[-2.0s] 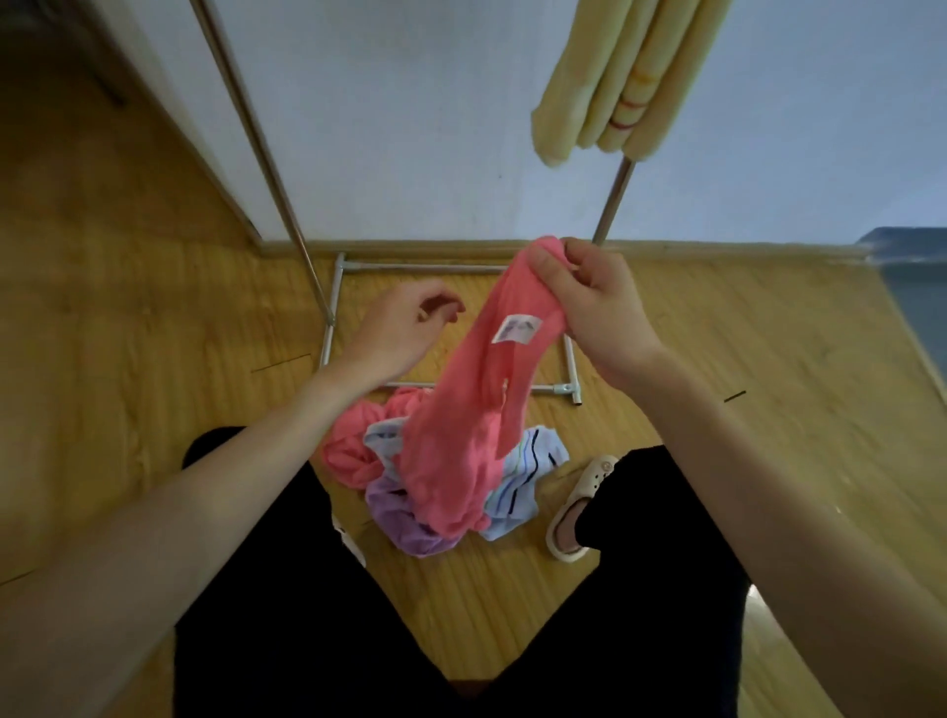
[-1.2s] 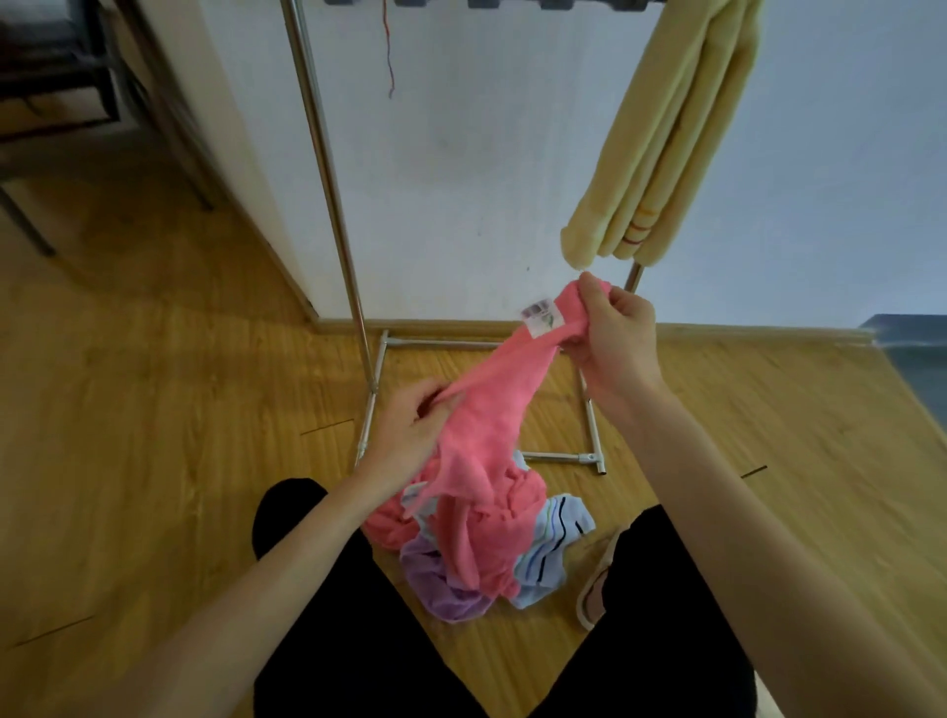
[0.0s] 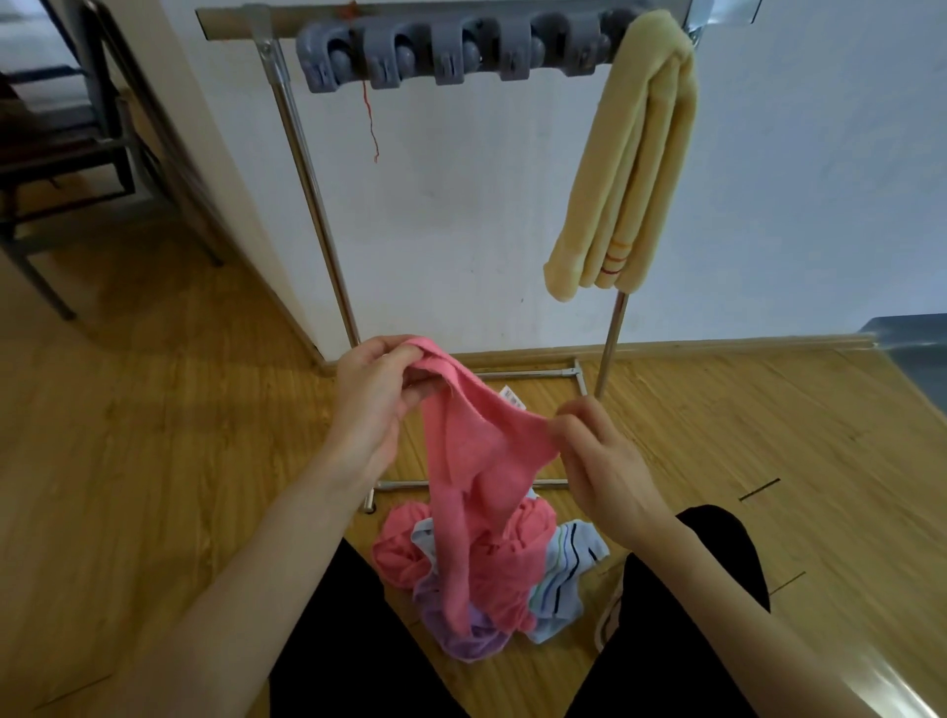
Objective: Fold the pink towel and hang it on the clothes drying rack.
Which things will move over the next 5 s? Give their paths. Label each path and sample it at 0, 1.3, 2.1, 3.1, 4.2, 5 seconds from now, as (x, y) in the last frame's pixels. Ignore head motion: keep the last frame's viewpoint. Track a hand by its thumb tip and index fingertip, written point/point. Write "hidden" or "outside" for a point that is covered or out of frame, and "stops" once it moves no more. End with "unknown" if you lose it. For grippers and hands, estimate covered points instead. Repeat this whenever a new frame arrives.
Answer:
pink towel with white tag: (476, 459) (495, 508) (501, 499) (498, 494) (514, 396) (511, 404)
left hand: (420, 351)/(434, 344) (411, 409)/(415, 414) (457, 453)/(511, 459) (505, 388)/(507, 389) (524, 193)/(522, 173) (498, 443)/(502, 436)
right hand: (557, 434)/(548, 434) (568, 423)/(563, 422) (571, 368)/(549, 361) (537, 372)/(526, 359) (559, 197)/(568, 152) (576, 232)/(595, 206)

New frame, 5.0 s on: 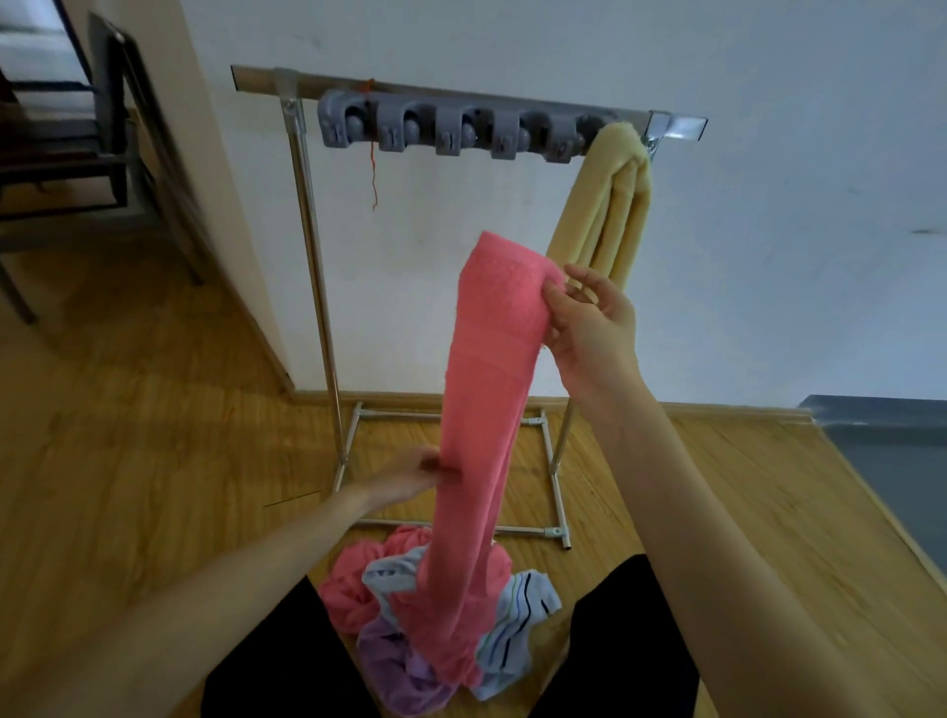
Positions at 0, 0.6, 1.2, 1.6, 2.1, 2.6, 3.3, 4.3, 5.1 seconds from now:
pink towel with white tag: (476, 437) (512, 411) (580, 406) hidden (526, 201) (548, 96) (579, 169) (554, 250) (527, 274)
left hand: (461, 476)/(465, 470) (463, 373)/(471, 378) (468, 389)/(461, 403) (437, 372)/(457, 350) (465, 244)/(496, 237) (504, 128)/(543, 96) (534, 157)/(571, 114) (524, 303)/(515, 288) (497, 317)/(488, 309)
right hand: (543, 290)/(560, 270) (541, 494)/(542, 489) (489, 414)/(488, 419) (560, 372)/(564, 377) (553, 282)/(514, 281) (588, 159)/(572, 128) (588, 177)/(593, 141) (566, 270)/(575, 276) (531, 296)/(543, 286)

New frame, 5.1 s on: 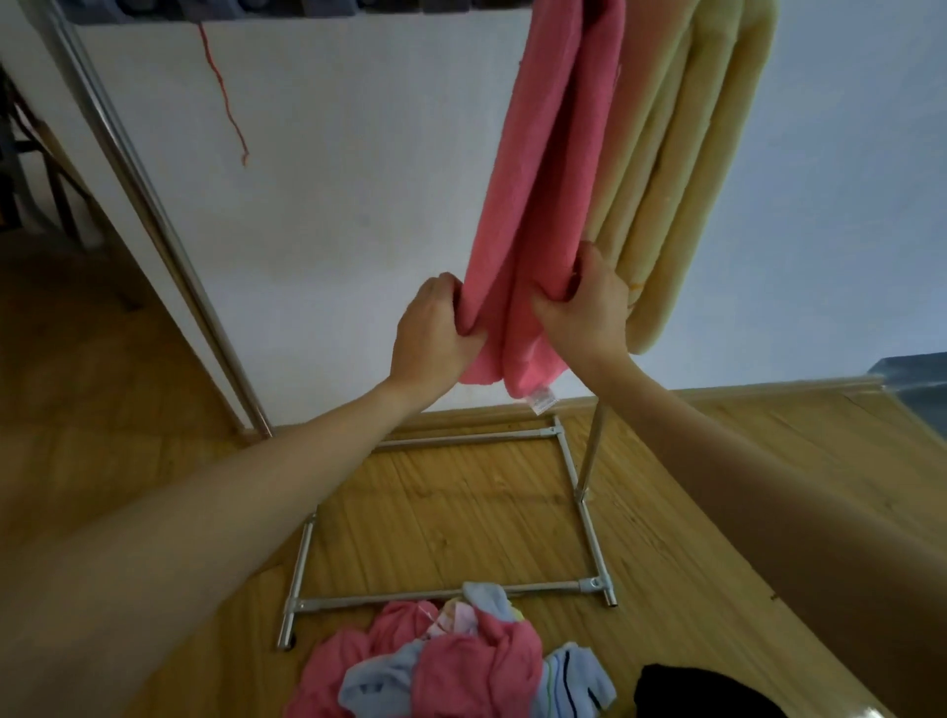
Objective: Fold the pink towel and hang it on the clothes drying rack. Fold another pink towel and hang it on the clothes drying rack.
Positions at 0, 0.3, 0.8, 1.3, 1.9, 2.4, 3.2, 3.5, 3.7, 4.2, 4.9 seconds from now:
pink towel with white tag: (540, 200) (522, 275) (477, 336) hidden hidden hidden hidden hidden hidden hidden hidden
pink towel: (476, 671) (476, 671) (476, 671) (476, 671) (454, 703) (450, 694) outside hidden hidden hidden hidden
left hand: (478, 324)/(461, 313) (476, 354)/(457, 356) (457, 351)/(435, 356) (454, 443)/(455, 424) (421, 689)/(408, 704) (418, 661)/(415, 667) (428, 577)/(451, 570) (361, 527)/(393, 529) (320, 503)/(335, 524) outside (257, 529)/(263, 449)
right hand: (533, 282)/(552, 262) (537, 306)/(543, 318) (532, 343)/(525, 317) (510, 408)/(507, 394) (485, 698)/(475, 674) (480, 693)/(469, 659) (514, 659)/(498, 599) (468, 710)/(460, 566) (433, 669)/(426, 516) (467, 678)/(481, 651) (459, 413)/(458, 396)

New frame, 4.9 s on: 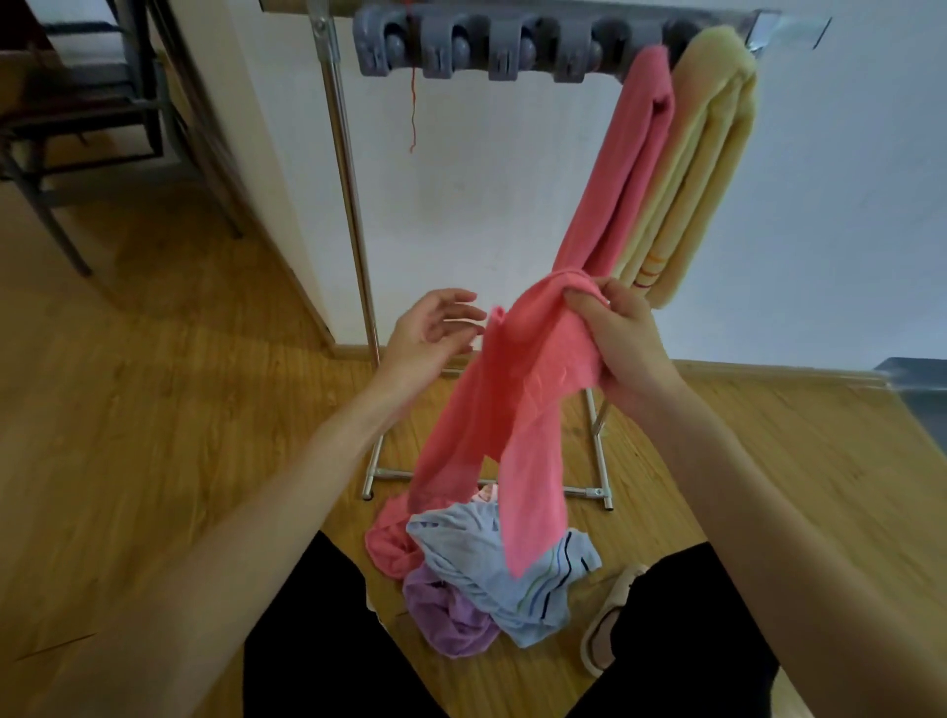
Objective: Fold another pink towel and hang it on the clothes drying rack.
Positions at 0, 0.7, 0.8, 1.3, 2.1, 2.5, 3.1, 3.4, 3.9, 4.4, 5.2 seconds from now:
pink towel: (518, 392) (519, 427) (518, 429) (449, 473) (448, 475) (464, 476) (465, 424) (440, 437) (444, 434) (459, 452) (562, 400)
left hand: (472, 334)/(474, 304) (520, 405)/(485, 361) (498, 390)/(492, 377) (433, 360)/(450, 358) (418, 324)/(442, 325) (437, 327)/(460, 328) (393, 283)/(413, 285) (384, 277)/(408, 287) (386, 276)/(409, 292) (367, 356)/(376, 357) (489, 268)/(488, 274)
right hand: (566, 292)/(561, 290) (546, 302)/(537, 307) (548, 303)/(542, 308) (577, 370)/(570, 352) (448, 424)/(448, 368) (460, 385)/(468, 364) (536, 395)/(520, 374) (492, 428)/(474, 429) (426, 443)/(445, 426) (520, 350)/(513, 340) (655, 305)/(657, 285)

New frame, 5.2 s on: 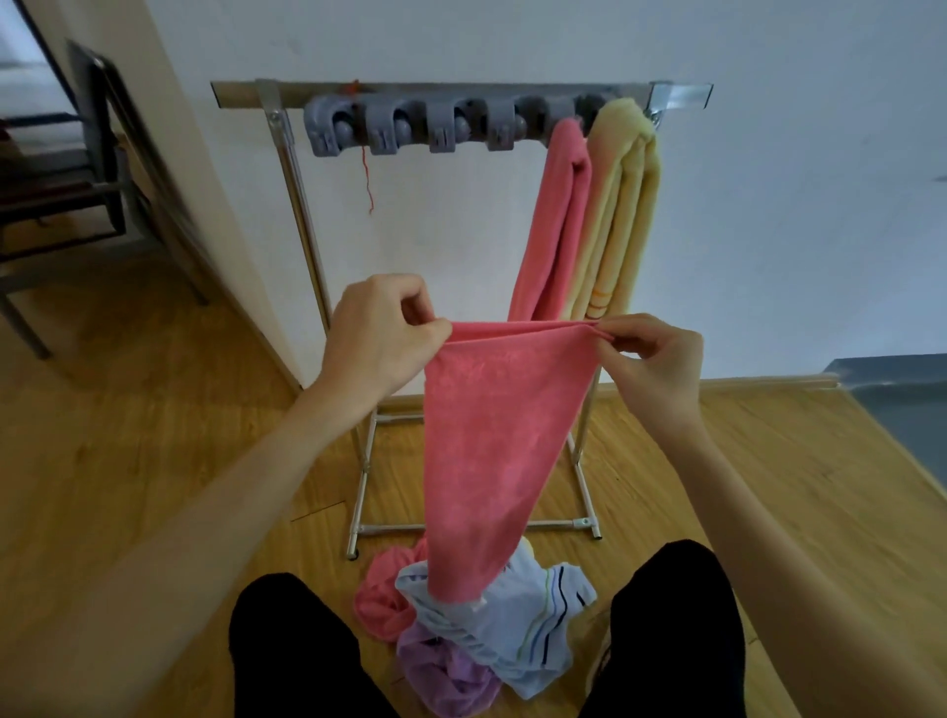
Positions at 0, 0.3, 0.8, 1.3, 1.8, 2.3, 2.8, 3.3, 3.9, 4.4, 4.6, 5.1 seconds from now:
pink towel: (493, 437) (502, 443) (507, 501) (507, 521) (489, 506) (491, 490) (501, 475) (499, 459) (548, 471) (471, 489) (475, 489) (478, 437)
left hand: (439, 321)/(439, 327) (448, 354)/(477, 354) (444, 462)/(508, 455) (502, 471)/(496, 481) (510, 388)/(502, 392) (515, 372)/(491, 385) (534, 338)/(514, 343) (482, 477)/(440, 393) (495, 559)/(490, 548) (500, 445)/(504, 450) (509, 437)/(511, 454) (469, 384)/(481, 381)
right hand: (593, 339)/(591, 322) (597, 351)/(583, 326) (564, 369)/(535, 358) (540, 395)/(523, 386) (520, 389)/(513, 377) (527, 374)/(518, 350) (545, 340)/(558, 308) (532, 353)/(544, 331) (664, 359)/(688, 343) (581, 529)/(581, 519) (535, 463)/(515, 450) (538, 452)/(546, 440)

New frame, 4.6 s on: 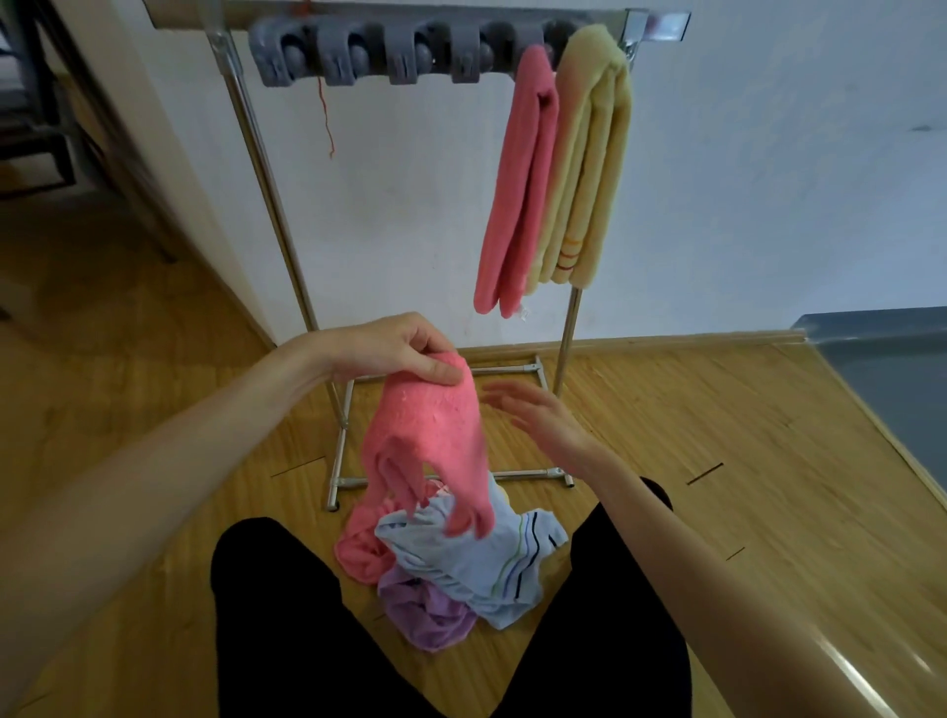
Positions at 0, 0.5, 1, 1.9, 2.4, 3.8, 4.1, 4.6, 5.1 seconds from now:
pink towel with white tag: (519, 181) (519, 181) (519, 181) (519, 181) (519, 181) (519, 181) (490, 180) (501, 183) (508, 260)
pink towel: (432, 426) (438, 379) (479, 224) (549, 7) (532, 87) (561, 152) (543, 164) (536, 150) (538, 243)
left hand: (467, 375)/(467, 391) (425, 323)/(440, 321) (428, 226)/(456, 198) (493, 23)/outside (481, 116)/(520, 66) (529, 244)/(496, 222) (459, 228)/(448, 217) (463, 230)/(458, 215) (454, 366)/(451, 348)
right hand: (499, 407)/(480, 395) (498, 393)/(507, 382) (560, 220)/(520, 229) (561, 41)/(560, 47) (565, 152)/(545, 136) (567, 199)/(569, 208) (545, 202)/(541, 202) (534, 210)/(533, 205) (515, 355)/(514, 347)

